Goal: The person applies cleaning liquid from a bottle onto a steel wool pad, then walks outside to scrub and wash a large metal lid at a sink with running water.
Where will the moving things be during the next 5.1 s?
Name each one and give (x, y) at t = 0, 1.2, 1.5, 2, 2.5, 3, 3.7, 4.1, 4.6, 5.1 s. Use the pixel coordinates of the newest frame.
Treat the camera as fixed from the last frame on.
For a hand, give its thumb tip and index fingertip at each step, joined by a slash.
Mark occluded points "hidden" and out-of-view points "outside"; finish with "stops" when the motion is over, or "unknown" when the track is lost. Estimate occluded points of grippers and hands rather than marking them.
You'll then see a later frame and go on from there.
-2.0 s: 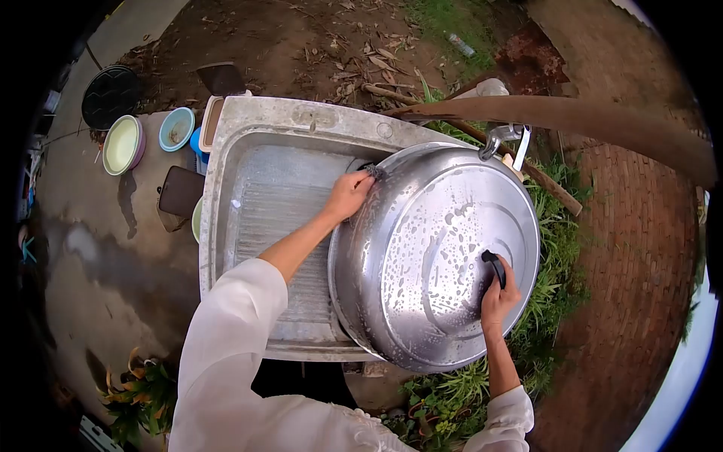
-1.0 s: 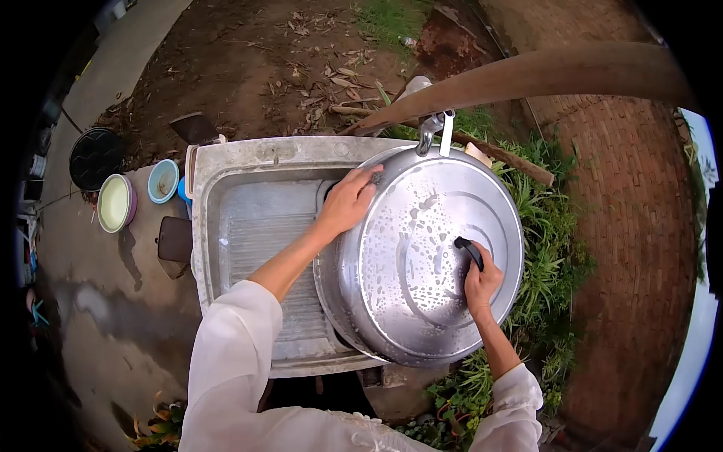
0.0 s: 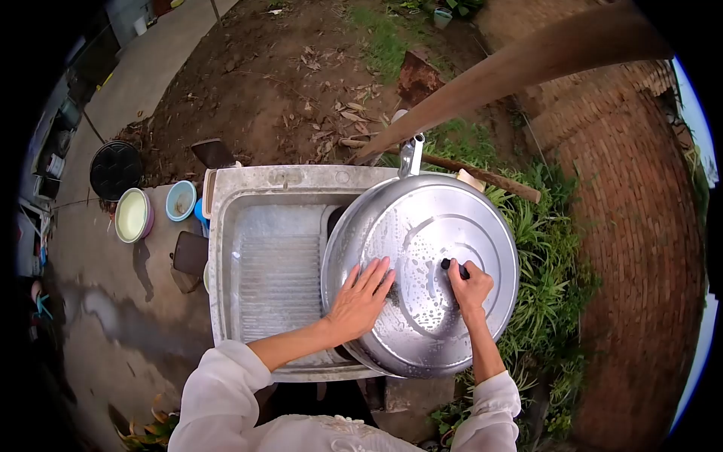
large metal lid with black handle: (420, 276) (412, 272) (404, 273) (399, 273) (399, 271) (401, 273) (405, 268) (410, 267) (410, 271) (404, 269)
steel wool pad: (389, 289) (380, 235) (362, 225) (333, 223) (331, 233) (338, 214) (342, 222) (414, 208) (394, 200) (345, 204)
left hand: (384, 306)/(395, 278) (378, 243)/(388, 218) (360, 236)/(360, 210) (337, 235)/(339, 220) (332, 242)/(338, 238) (340, 222)/(341, 224) (343, 232)/(348, 219) (409, 223)/(414, 200) (386, 215)/(386, 192) (348, 218)/(352, 218)

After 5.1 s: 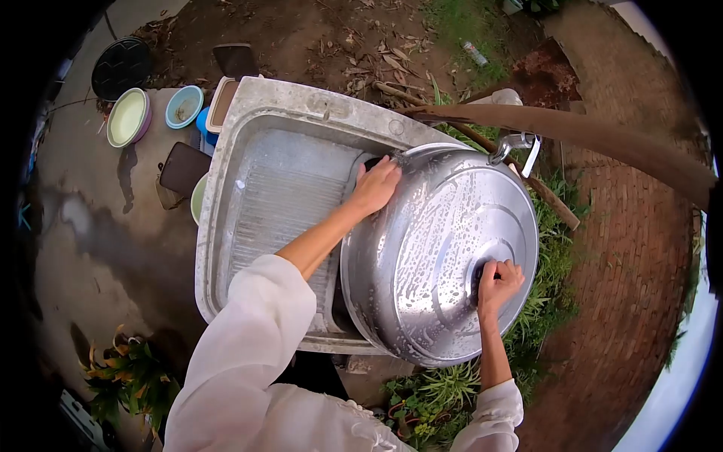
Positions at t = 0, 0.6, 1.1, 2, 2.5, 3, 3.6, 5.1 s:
large metal lid with black handle: (441, 255) (436, 255) (430, 247) (453, 253) (454, 258) (434, 255) (441, 249) (461, 256)
steel wool pad: (396, 162) (378, 173) (406, 141) (463, 142) (468, 147) (336, 253) (395, 213) (399, 149)
left hand: (396, 179)/(397, 180) (376, 182)/(376, 182) (394, 158)/(399, 153) (457, 160)/(463, 142) (457, 157)/(456, 144) (337, 258)/(340, 236) (392, 208)/(411, 185) (397, 163)/(402, 158)
right hand: (495, 260)/(494, 274) (490, 264)/(490, 278) (482, 259)/(482, 271) (482, 261)/(482, 273) (484, 262)/(482, 273) (478, 268)/(482, 281) stops

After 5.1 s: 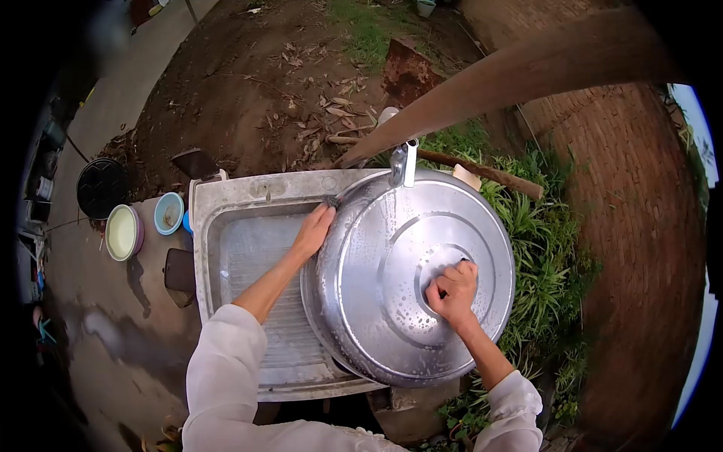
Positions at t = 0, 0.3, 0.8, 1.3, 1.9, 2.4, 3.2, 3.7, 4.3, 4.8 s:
large metal lid with black handle: (410, 277) (407, 277) (415, 279) (423, 292) (423, 292) (427, 292) (416, 300) (411, 298) (414, 300) (415, 305)
steel wool pad: (331, 202) (346, 257) (383, 211) (400, 225) (378, 207) (399, 206) (363, 190) (386, 179) (366, 209) (356, 219)
chrome faucet lever: (410, 165) (410, 165) (410, 165) (410, 165) (427, 154) stops
left hand: (332, 216)/(339, 209) (343, 255)/(355, 232) (380, 222)/(384, 197) (395, 235)/(397, 209) (381, 186)/(383, 184) (402, 231)/(406, 207) (374, 193)/(376, 193) (381, 166)/(388, 165) (398, 244)/(401, 218) (363, 253)/(360, 222)
right hand: (435, 284)/(440, 291) (436, 284)/(440, 290) (436, 284)/(442, 291) (422, 197)/(440, 172) (431, 177)/(434, 150) (458, 269)/(453, 250) (461, 271)/(459, 254) (460, 270)/(456, 257) (460, 270)/(455, 257) (458, 272)/(449, 259)

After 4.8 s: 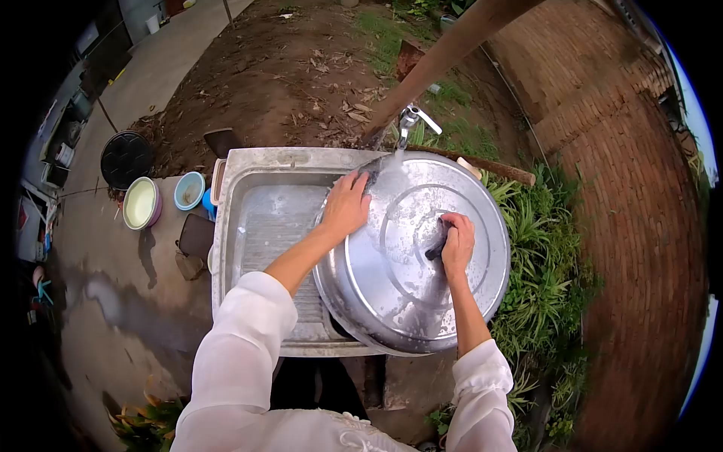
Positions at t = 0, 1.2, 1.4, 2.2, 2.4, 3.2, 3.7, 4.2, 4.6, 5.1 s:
large metal lid with black handle: (412, 253) (386, 241) (388, 240) (404, 246) (404, 248) (403, 258) (388, 266) (387, 257) (388, 253) (386, 261)
steel wool pad: (367, 177) (326, 198) (404, 215) (348, 198) (401, 214) (326, 203) (365, 235) (314, 212) (328, 187) (356, 236)
left hand: (370, 206)/(370, 181) (338, 204)/(333, 187) (392, 228)/(397, 201) (359, 216)/(349, 190) (394, 227)/(393, 199) (342, 219)/(328, 199) (364, 252)/(363, 225) (314, 224)/(315, 219) (327, 188)/(328, 192) (354, 249)/(364, 226)
right hand: (453, 230)/(445, 220) (446, 235)/(442, 206) (448, 232)/(450, 206) (449, 227)/(456, 212) (448, 226)/(455, 212) (445, 218)/(455, 212) (430, 228)/(435, 223) (432, 229)/(441, 231) (427, 230)/(440, 236) (428, 167)/(447, 165)

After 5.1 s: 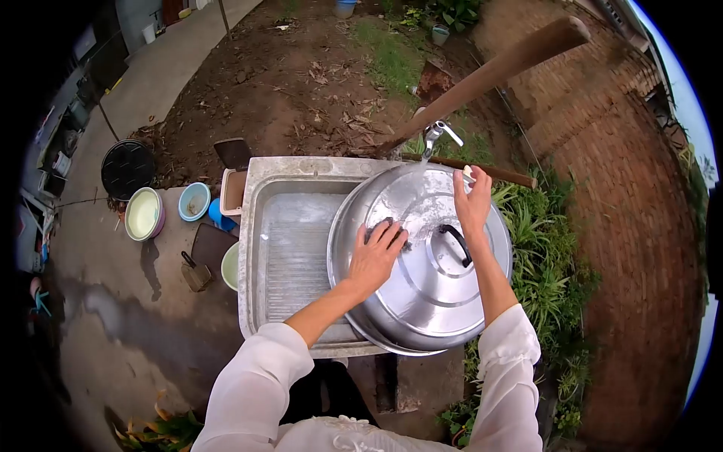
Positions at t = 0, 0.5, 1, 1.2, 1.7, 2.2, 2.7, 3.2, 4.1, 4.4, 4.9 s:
steel wool pad: (391, 237) (398, 238) (413, 195) (454, 209) (353, 194) (366, 235) (438, 218) (433, 220) (338, 238) (374, 242) (411, 241)
left hand: (388, 248)/(398, 228) (393, 257)/(408, 235) (413, 209)/(418, 190) (443, 215)/(452, 201) (350, 197)/(350, 194) (362, 251)/(366, 233) (429, 236)/(439, 219) (430, 239)/(441, 223) (340, 240)/(337, 231) (373, 252)/(378, 233) (405, 255)/(420, 235)
right hand: (453, 175)/(467, 172) (435, 131)/(453, 144) (448, 224)/(453, 237) (450, 223)/(453, 238) (449, 223)/(453, 238) (443, 239)/(452, 248) (445, 233)/(449, 244) (448, 230)/(449, 241) (447, 237)/(453, 247) (442, 227)/(446, 240) (445, 226)/(446, 237)

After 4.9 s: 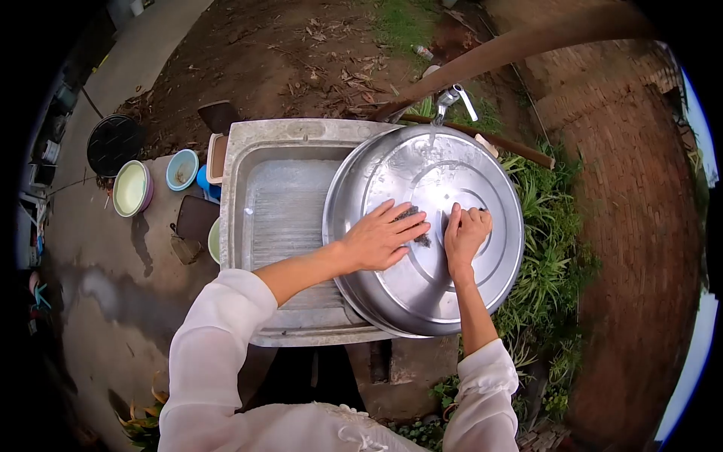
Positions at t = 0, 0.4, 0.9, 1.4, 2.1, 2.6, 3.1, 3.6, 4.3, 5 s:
large metal lid with black handle: (424, 231) (428, 228) (427, 229) (419, 229) (430, 227) (425, 225) (416, 223) (405, 222) (409, 232) (418, 231)
steel wool pad: (415, 224) (445, 166) (343, 171) (334, 232) (449, 168) (406, 130) (354, 145) (342, 154) (357, 154) (366, 208)
left hand: (408, 241)/(426, 218) (436, 180)/(445, 165) (341, 175)/(342, 171) (338, 244)/(339, 226) (438, 187)/(449, 168) (404, 144)/(402, 126) (349, 159)/(347, 150) (336, 163)/(340, 158) (350, 168)/(352, 161) (368, 220)/(380, 202)
right hand: (456, 207)/(455, 219) (462, 212)/(464, 208) (468, 219)/(482, 206) (465, 218)/(476, 206) (464, 212)/(478, 203) (462, 214)/(476, 205) (465, 213)/(477, 206) (464, 211)/(475, 207) (471, 227)/(481, 220) (472, 227)/(481, 220)

